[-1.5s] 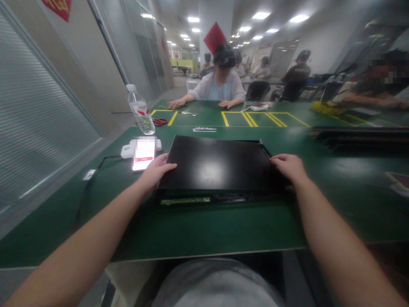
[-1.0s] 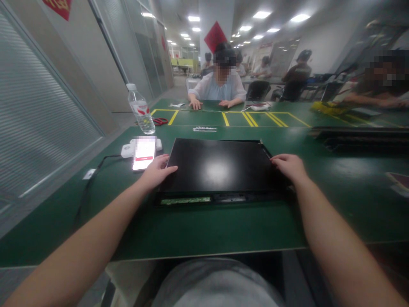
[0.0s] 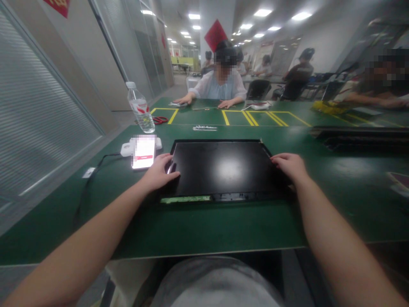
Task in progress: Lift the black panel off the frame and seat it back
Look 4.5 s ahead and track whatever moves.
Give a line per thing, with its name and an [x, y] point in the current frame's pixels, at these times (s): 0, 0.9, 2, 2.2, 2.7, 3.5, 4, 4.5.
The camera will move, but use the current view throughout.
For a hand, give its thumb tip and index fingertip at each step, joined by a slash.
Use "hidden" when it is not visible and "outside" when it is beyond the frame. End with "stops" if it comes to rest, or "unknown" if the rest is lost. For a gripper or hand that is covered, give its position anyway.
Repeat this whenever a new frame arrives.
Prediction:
left hand: [181, 173]/[176, 161] [175, 194]/[191, 176] [178, 189]/[190, 173] [179, 188]/[191, 178] [180, 172]/[184, 159] [178, 171]/[175, 162] [169, 168]/[173, 161] [171, 163]/[172, 154]

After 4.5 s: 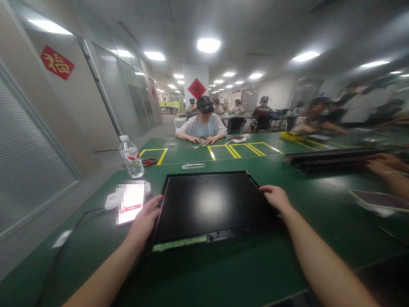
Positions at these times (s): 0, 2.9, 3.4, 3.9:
black flat panel: [210, 204] [215, 188] [248, 180] [278, 171]
left hand: [162, 209]/[162, 197] [157, 200]/[161, 189] [172, 206]/[173, 200] [179, 221]/[180, 211]
right hand: [266, 194]/[258, 191] [265, 179]/[256, 184] unknown

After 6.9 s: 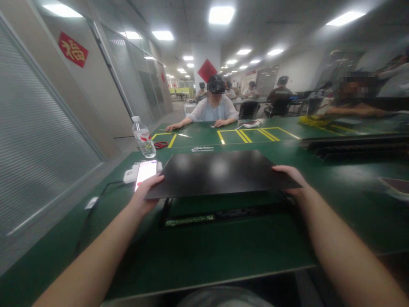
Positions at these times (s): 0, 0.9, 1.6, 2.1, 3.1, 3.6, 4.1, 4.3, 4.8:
black flat panel: [219, 173] [216, 177] [220, 180] stops
left hand: [166, 179]/[167, 173] [169, 180]/[170, 175] [178, 185]/[178, 180] [180, 186]/[179, 181] stops

